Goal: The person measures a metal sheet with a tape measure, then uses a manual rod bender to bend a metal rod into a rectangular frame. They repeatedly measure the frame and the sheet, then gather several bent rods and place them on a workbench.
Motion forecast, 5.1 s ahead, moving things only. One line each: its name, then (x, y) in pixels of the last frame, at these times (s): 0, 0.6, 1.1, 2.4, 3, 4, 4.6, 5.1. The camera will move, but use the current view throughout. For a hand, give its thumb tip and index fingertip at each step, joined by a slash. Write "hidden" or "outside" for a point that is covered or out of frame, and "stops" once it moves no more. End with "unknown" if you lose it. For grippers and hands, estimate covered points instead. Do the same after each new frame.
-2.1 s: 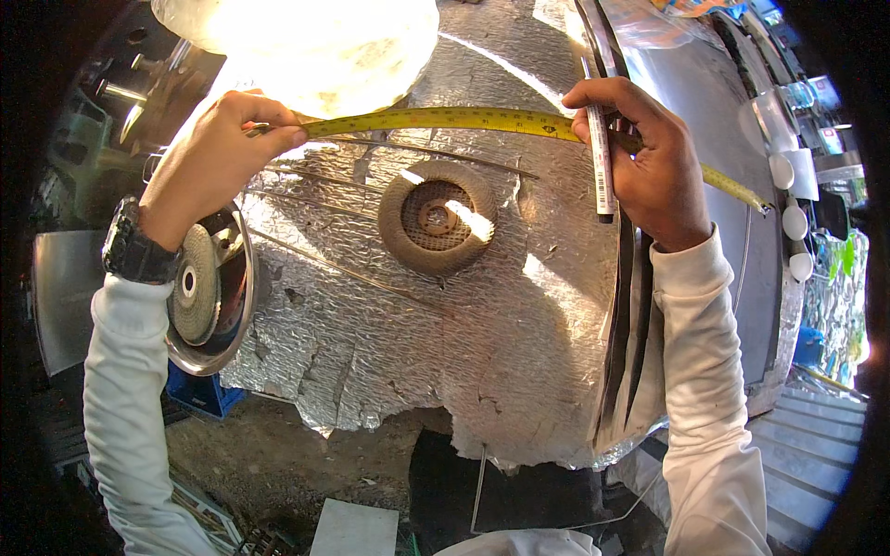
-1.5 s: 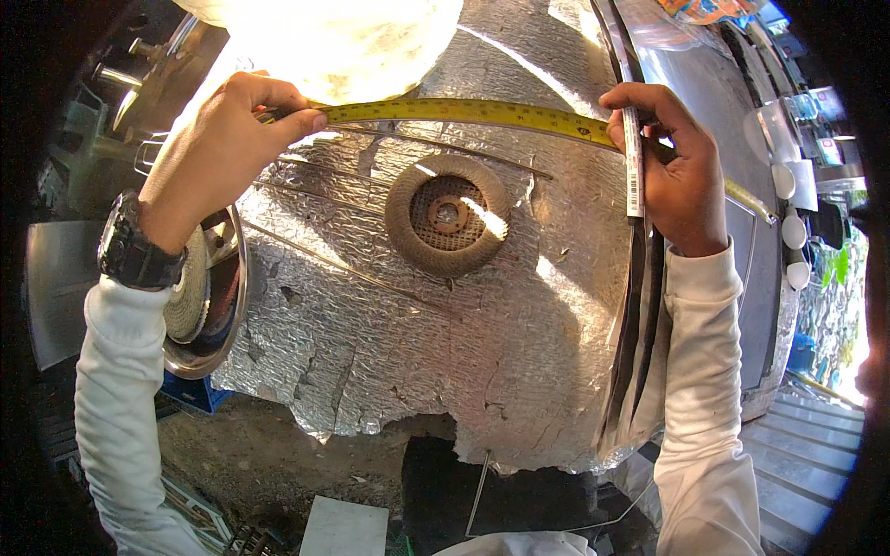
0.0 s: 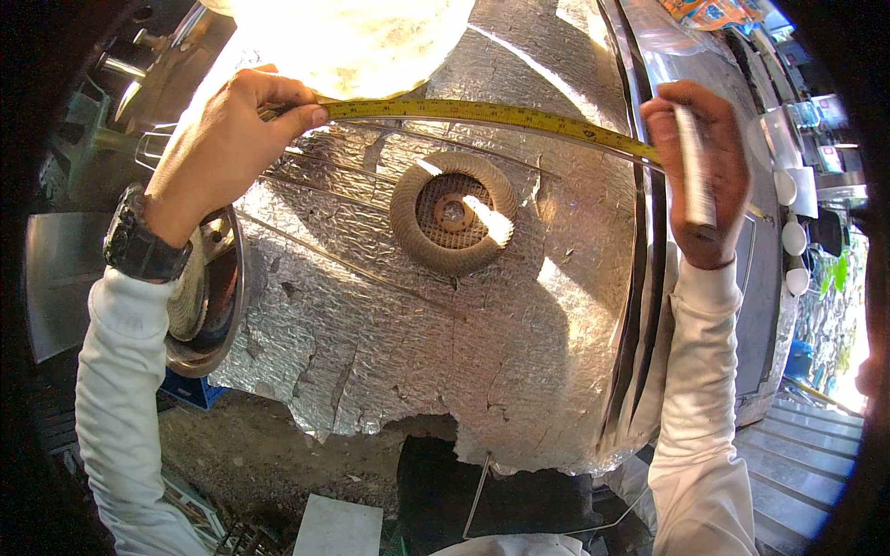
yellow tape measure: (275, 110) (276, 107) (275, 106) (292, 401) outside hidden (414, 548) hidden
white marker pen: (694, 167) (626, 186) (626, 184) (775, 371) outside outside outside outside
small marker cap: hidden hidden hidden hidden (789, 452) (501, 531) (439, 555) outside
bent thin metal rod: (750, 271) (747, 286) (746, 288) (734, 382) stops
left hand: (317, 113)/(301, 108) (316, 113)/(304, 103) (317, 112)/(305, 103) (343, 351)/(311, 304) (395, 551)/(400, 497) (505, 543)/(525, 517) outside/(436, 544) outside
right hand: (653, 121)/(661, 96) (580, 166)/(583, 144) (577, 165)/(578, 145) (762, 338)/(772, 334) outside outside outside outside

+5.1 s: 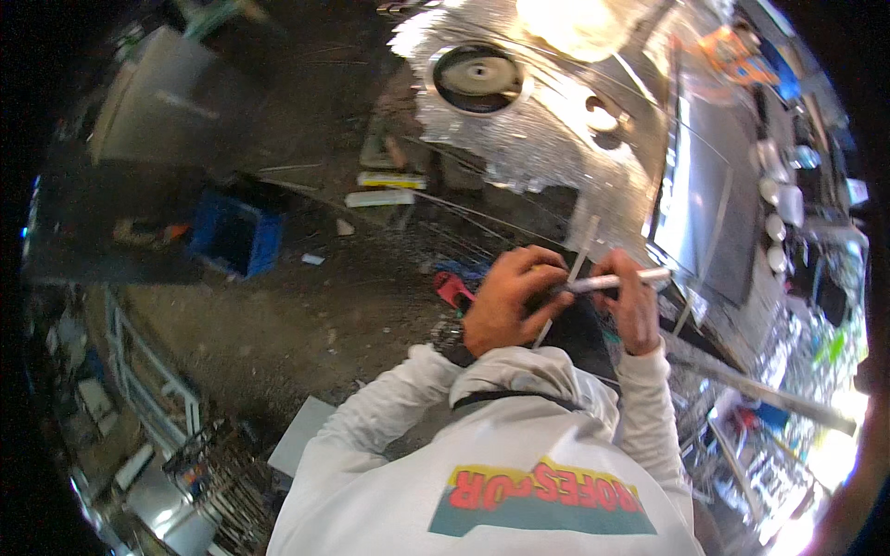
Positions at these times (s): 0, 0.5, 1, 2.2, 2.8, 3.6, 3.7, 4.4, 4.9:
yellow tape measure: hidden hidden hidden (534, 261) (448, 310) (523, 315) (537, 316) (659, 323) hidden
white marker pen: (619, 279) (641, 325) (660, 319) (712, 226) (751, 271) hidden hidden hidden hidden
small marker cap: (565, 289) (597, 287) (634, 285) hidden hidden hidden hidden hidden hidden
bent thin metal rod: (719, 229) (719, 229) (719, 229) (711, 224) (749, 244) hidden hidden (719, 465) (562, 469)
left hand: (566, 303)/(564, 282) (612, 287)/(611, 288) (630, 261)/(623, 283) (539, 223)/(555, 235) (448, 275)/(460, 280) (637, 199)/(609, 164) (654, 188)/(619, 147) outside outside
right hand: (621, 253)/(597, 283) (667, 309)/(618, 309) (665, 295)/(637, 309) (708, 219)/(709, 233) (738, 253)/(738, 255) unknown

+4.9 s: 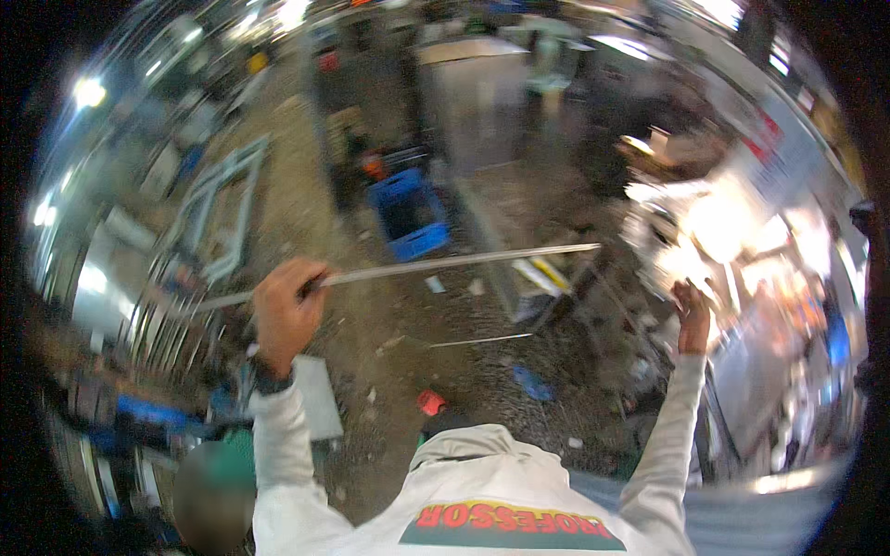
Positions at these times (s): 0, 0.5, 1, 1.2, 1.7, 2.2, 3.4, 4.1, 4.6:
bent thin metal rod: (667, 278) (281, 165) (201, 255) (202, 285) (202, 331) (234, 315) (234, 306) (230, 312) (230, 312)
left hand: (317, 277)/(315, 268) (190, 269)/(190, 269) (202, 390)/(207, 396) (232, 428)/(240, 432) (216, 441)/(218, 443) (201, 425)/(201, 425) (218, 438)/(217, 436) (185, 389)/(191, 396) (182, 388)/(188, 392)
right hand: (685, 287)/(680, 275) (384, 183)/(386, 189) (253, 237)/(257, 237) (239, 265)/(244, 263) (258, 307)/(265, 305) (258, 301)/(263, 302) (259, 296)/(263, 297) (253, 304)/(260, 305) (253, 305)/(260, 305)

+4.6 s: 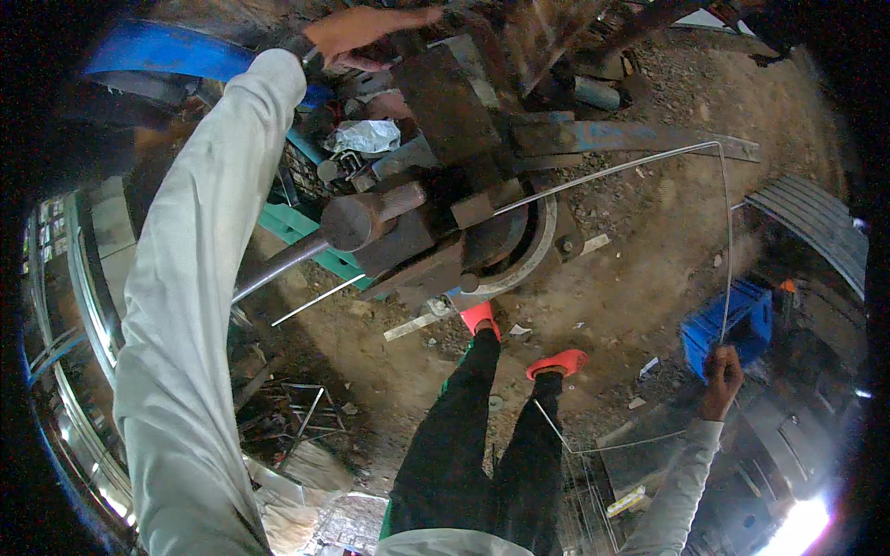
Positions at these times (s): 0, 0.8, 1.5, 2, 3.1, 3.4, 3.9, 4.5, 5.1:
bent thin metal rod: (730, 278) (710, 258) (714, 247) (703, 247) (694, 251) (700, 250) (699, 247) (691, 251) (690, 246)
left hand: (425, 19)/(420, 26) (420, 23)/(418, 22) (428, 36)/(430, 36) (418, 39)/(429, 31) (423, 39)/(427, 49) (428, 35)/(430, 45) (421, 35)/(433, 41) (389, 37)/(398, 33) (374, 33)/(380, 30)
right hand: (721, 345)/(715, 361) (712, 326)/(705, 343) (715, 322)/(707, 331) (705, 311)/(699, 323) (698, 312)/(692, 325) (702, 311)/(696, 325) (703, 310)/(694, 323) stops

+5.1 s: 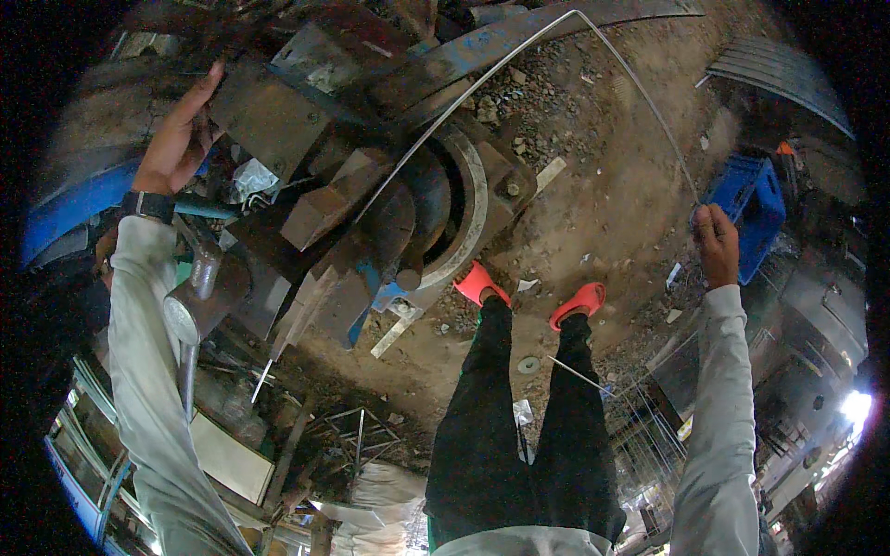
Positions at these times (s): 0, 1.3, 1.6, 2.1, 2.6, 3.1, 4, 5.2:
left hand: (210, 76)/(227, 66) (212, 77)/(229, 70) (206, 79)/(226, 69) (204, 79)/(227, 67) (202, 70)/(226, 58) (228, 57)/(233, 66) (227, 52)/(227, 79) (219, 64)/(236, 64)

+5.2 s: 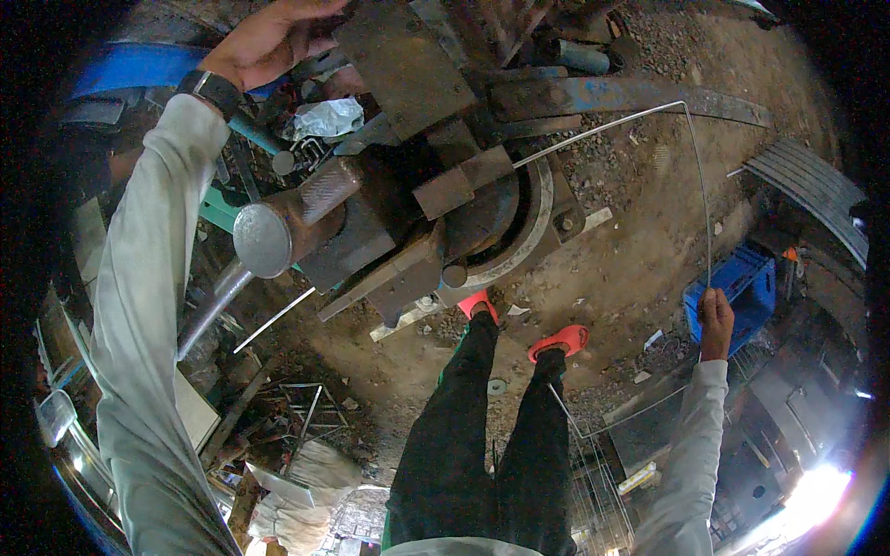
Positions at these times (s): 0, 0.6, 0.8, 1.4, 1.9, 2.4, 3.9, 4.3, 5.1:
bent thin metal rod: (708, 222) (709, 227) (710, 228) (709, 223) (710, 230) (710, 224) (709, 219) (705, 218) (715, 252)
rod bender clamp handle: (241, 274) (241, 274) (241, 274) (241, 274) (241, 274) (241, 274) (241, 244) (252, 203) hidden
left hand: outside outside (380, 10)/(369, 3) outside/(372, 1) outside outside (89, 254)/(129, 208) (116, 203)/(136, 160) (585, 459)/(593, 458)
right hand: (710, 289)/(706, 307) (710, 294)/(707, 311) (712, 294)/(709, 311) (712, 292)/(709, 307) (710, 297)/(705, 309) (710, 300)/(708, 315) (709, 288)/(701, 291) (716, 295)/(705, 296) (722, 316)/(714, 332)

